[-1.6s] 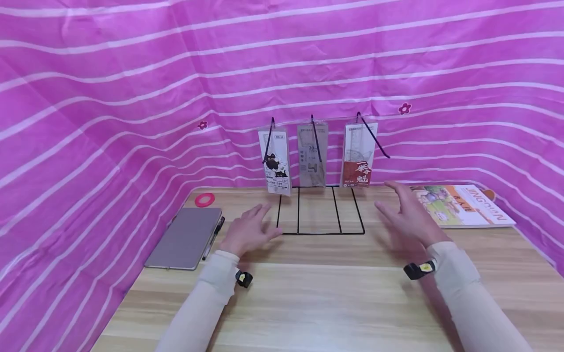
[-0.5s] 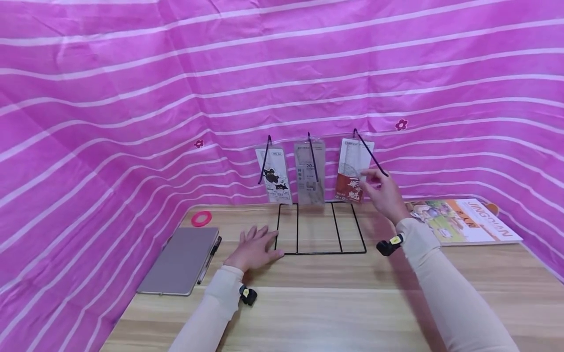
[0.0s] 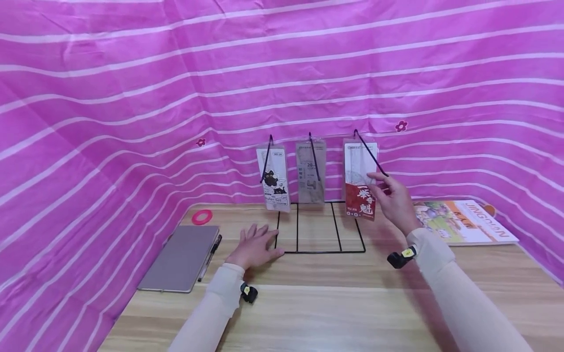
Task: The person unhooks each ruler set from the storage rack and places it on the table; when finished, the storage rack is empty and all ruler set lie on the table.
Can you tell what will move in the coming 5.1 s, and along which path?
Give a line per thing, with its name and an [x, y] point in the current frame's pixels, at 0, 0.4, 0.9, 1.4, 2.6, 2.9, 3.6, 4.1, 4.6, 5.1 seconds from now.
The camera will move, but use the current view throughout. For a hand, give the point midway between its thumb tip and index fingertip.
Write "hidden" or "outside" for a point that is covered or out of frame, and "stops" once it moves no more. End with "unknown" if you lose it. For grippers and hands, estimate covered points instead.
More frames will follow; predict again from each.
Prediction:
red and white ruler set: [360, 180] [374, 202] [397, 239] [393, 234] [374, 231] [357, 218] stops
pink ruler set: hidden [352, 170] [352, 170] [352, 170] [352, 170] [352, 170] [352, 170] [352, 178] [370, 209] [391, 241]
right hand: [367, 180] [386, 202] [419, 241] [411, 225] [389, 220] [386, 211] [361, 180] [361, 172] [388, 203] [421, 237]

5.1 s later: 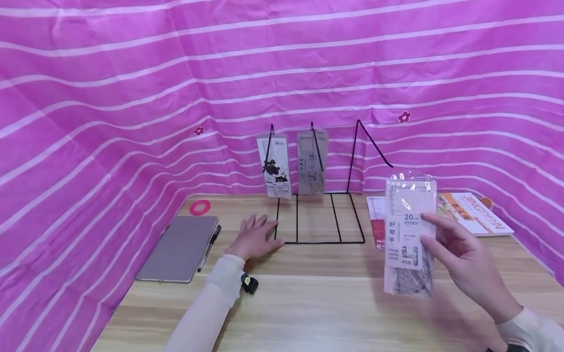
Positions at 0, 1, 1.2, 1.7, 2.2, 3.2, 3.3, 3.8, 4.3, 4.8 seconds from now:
pink ruler set: [410, 236] [429, 304] [426, 303] [414, 305] stops
gray ruler set: [312, 162] [312, 162] [312, 162] [312, 162] [312, 162] [312, 162] [312, 163] [315, 170] [322, 191] [333, 222]
right hand: [423, 230] [432, 289] [431, 291] [432, 286] [406, 252] [323, 173] [320, 172] [322, 169] [331, 184] [345, 215]

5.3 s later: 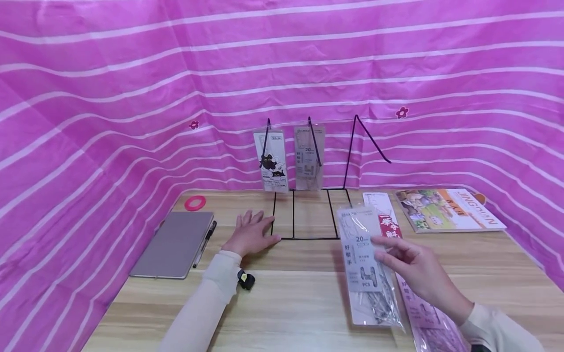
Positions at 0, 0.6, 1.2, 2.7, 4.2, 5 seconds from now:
gray ruler set: [368, 267] [379, 297] [373, 295] stops
lilac ruler set: [309, 157] [309, 157] [309, 157] [309, 161] [338, 276] [334, 292]
right hand: [373, 248] [379, 280] [375, 262] [313, 165] [342, 263] [335, 282]

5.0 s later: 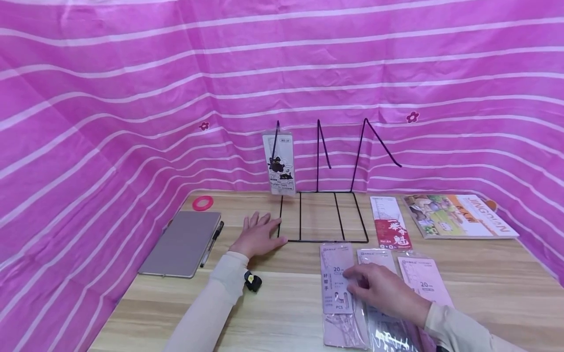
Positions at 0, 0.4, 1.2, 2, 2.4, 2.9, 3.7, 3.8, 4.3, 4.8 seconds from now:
white ruler set with black cats: [279, 163] [279, 163] [279, 163] [279, 163] [279, 163] [282, 165] [284, 169] [287, 172] [276, 188] [272, 207]
right hand: [343, 285] [350, 272] [354, 230] stops

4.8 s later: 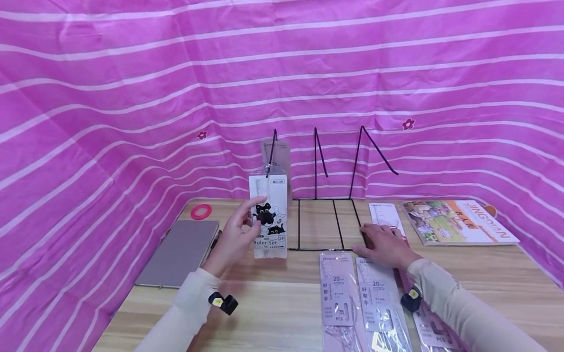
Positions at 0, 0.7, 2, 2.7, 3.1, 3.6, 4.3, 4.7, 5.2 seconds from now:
white ruler set with black cats: [269, 214] [272, 257] [297, 301] stops
gray-green ruler set: [277, 158] [277, 158] [277, 158] [277, 158] [277, 158] [287, 169] [297, 179] [296, 189] [302, 202]
left hand: [259, 211] [263, 245] [294, 287] [286, 252] [281, 212] [272, 181] [279, 182] [276, 192] [271, 209]

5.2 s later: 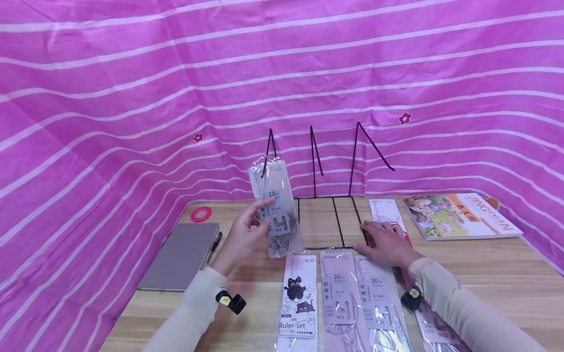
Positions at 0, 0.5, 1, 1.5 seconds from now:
gray-green ruler set: [276, 207] [271, 229] [260, 266] [257, 289]
left hand: [268, 209] [262, 231] [252, 259] [255, 278]

